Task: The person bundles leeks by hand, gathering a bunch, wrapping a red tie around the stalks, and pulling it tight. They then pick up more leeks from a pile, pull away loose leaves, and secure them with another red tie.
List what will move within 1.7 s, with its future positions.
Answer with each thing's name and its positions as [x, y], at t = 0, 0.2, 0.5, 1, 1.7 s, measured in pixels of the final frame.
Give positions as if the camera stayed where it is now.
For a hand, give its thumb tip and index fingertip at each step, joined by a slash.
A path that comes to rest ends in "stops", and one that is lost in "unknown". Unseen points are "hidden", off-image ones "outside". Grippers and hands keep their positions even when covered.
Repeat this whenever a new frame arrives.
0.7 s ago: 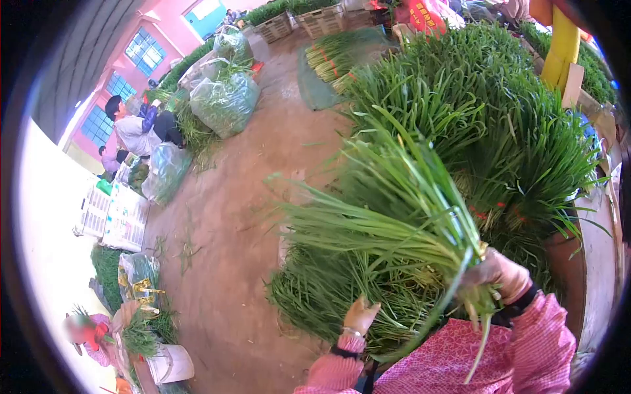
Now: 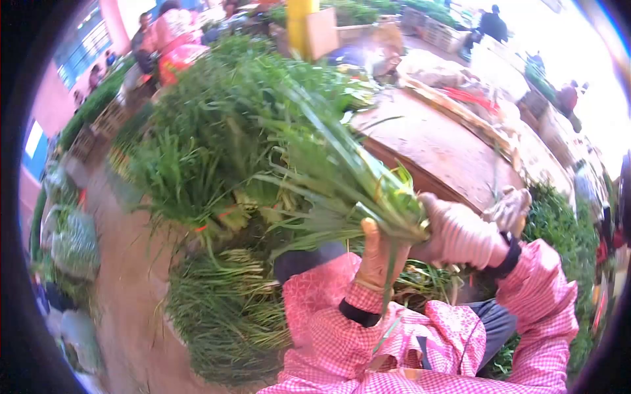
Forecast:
bunch of green leeks: [350, 182] [393, 200] [421, 234] [407, 243] [503, 174]
left hand: [362, 223]/[396, 193] [394, 225]/[422, 215] [400, 234]/[424, 235] [404, 221]/[420, 212] [478, 201]/[476, 179]
right hand: [414, 249]/[421, 210] [436, 267]/[448, 246] [430, 288]/[441, 272] [448, 289]/[453, 283] [523, 186]/[516, 152]

